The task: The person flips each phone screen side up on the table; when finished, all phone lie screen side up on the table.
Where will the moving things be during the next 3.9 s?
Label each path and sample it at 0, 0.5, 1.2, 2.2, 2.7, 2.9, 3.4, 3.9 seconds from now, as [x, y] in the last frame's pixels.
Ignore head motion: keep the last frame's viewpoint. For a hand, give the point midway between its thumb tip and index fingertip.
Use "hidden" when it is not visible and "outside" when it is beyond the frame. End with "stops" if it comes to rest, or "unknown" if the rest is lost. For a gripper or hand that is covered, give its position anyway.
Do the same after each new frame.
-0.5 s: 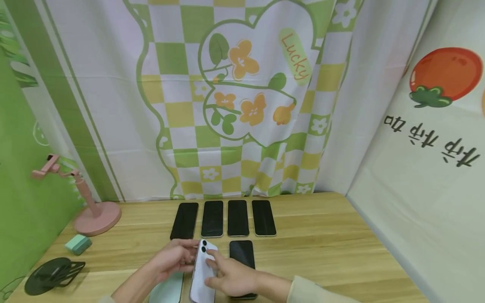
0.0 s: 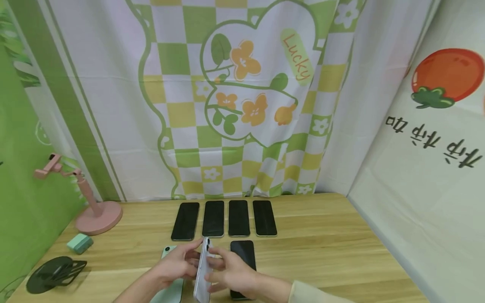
left hand: [205, 255] [212, 257] [215, 264] [216, 273] [213, 267] [198, 261] [173, 258] [172, 259]
right hand: [210, 260] [211, 263] [219, 264] [223, 263] [213, 266] [201, 273] [174, 289] [175, 286]

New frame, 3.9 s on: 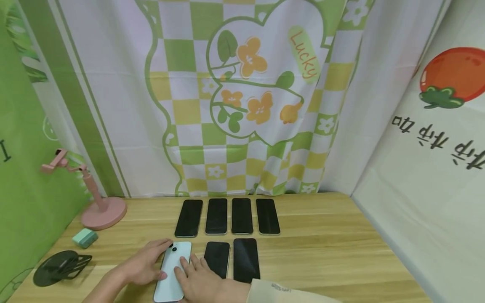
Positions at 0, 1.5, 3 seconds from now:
left hand: [176, 256] [172, 245] [189, 267]
right hand: [179, 282] [179, 259] [192, 263]

